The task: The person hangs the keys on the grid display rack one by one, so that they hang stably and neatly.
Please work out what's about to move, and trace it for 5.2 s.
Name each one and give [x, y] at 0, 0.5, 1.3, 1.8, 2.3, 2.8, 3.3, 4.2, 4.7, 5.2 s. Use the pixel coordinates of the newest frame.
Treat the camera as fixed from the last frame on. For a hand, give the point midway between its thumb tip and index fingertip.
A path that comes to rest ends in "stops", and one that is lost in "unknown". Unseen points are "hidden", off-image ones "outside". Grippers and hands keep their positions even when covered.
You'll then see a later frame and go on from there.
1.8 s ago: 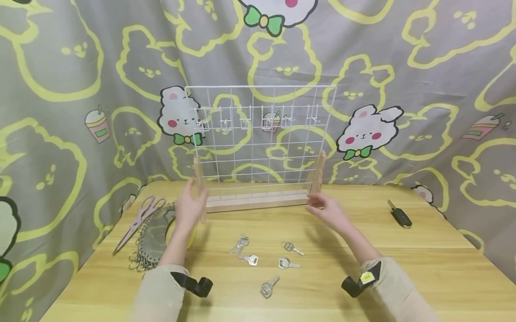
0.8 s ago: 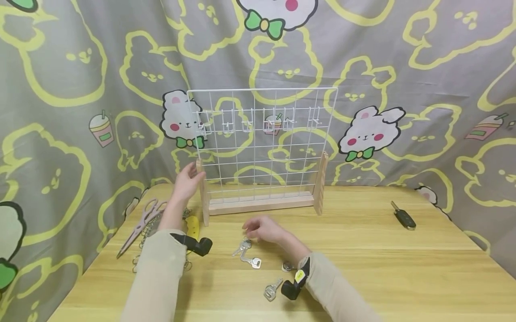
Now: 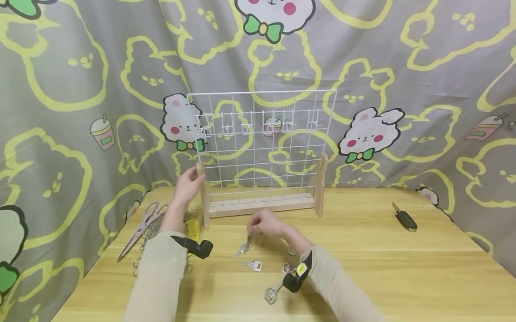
silver key with ring: [249, 240] [241, 198] [208, 159] [204, 147] stops
right hand: [248, 233] [238, 189] [207, 148] [201, 135] [201, 132] [201, 139] [217, 147] [256, 205] [251, 235] [247, 247]

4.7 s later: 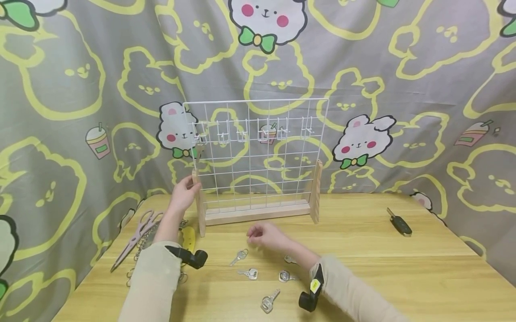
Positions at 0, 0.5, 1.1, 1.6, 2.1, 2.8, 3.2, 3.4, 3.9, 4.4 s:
silver key with ring: [239, 257] [239, 257] [239, 257] [239, 256] [251, 261] [251, 223] [248, 198] [243, 190] [230, 171] [224, 156]
right hand: [247, 241] [243, 254] [245, 256] [246, 257] [248, 254] [251, 217] [245, 189] [241, 179] [227, 159] [221, 144]

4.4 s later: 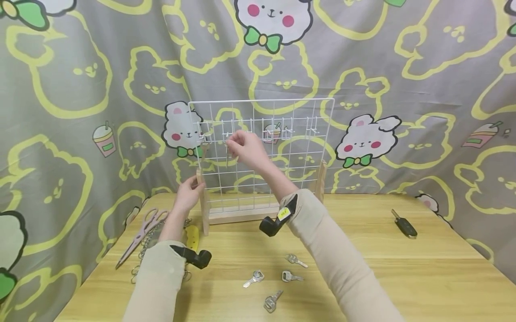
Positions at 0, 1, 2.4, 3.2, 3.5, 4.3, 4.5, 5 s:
right hand: [226, 143] [227, 141] [285, 200] [290, 245] [291, 250] [288, 259] [288, 259] [290, 251]

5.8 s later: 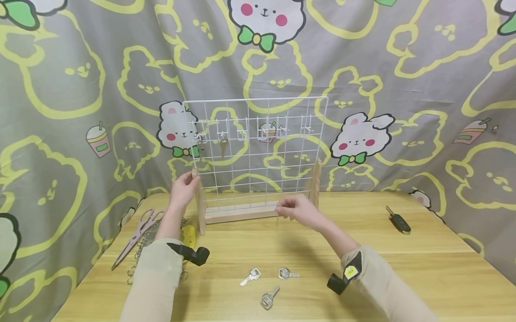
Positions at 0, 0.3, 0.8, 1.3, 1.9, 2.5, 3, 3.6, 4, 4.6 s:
silver key with ring: [278, 219] [270, 205] [261, 178] [251, 155] [247, 148] [247, 146] stops
right hand: [277, 213] [269, 195] [259, 166] [250, 144] [246, 134] [246, 133] [245, 139] [258, 157] [266, 180] [261, 235]

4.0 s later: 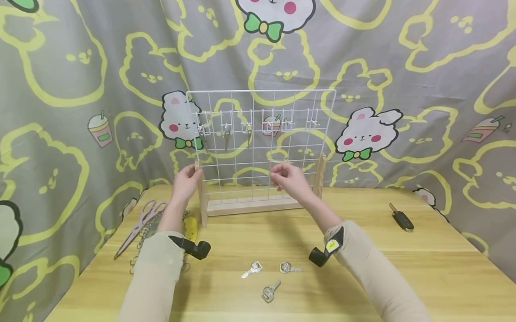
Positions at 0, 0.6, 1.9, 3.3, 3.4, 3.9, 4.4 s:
silver square-headed key with ring: [253, 268] [253, 268] [249, 272] [270, 237] [273, 232] [277, 199] [283, 171]
right hand: [270, 175] [264, 230] [254, 272] [271, 233] [272, 227] [278, 190] [281, 157]

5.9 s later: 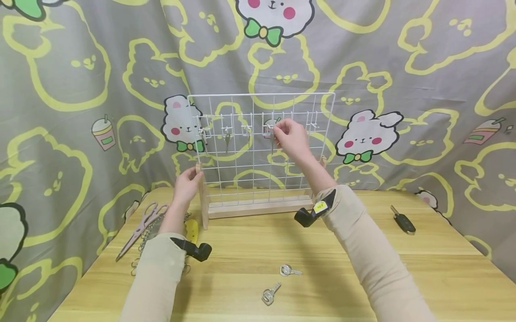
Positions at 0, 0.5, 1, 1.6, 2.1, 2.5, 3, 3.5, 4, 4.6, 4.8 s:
silver square-headed key with ring: [290, 270] [290, 270] [290, 270] [290, 270] [290, 270] [290, 270] [287, 270] [289, 268] [295, 267] [303, 241] [303, 235]
right hand: [274, 129] [278, 142] [289, 173] [295, 212] [294, 249] [291, 267] [288, 276] [290, 266] [296, 255] [303, 237] [305, 228]

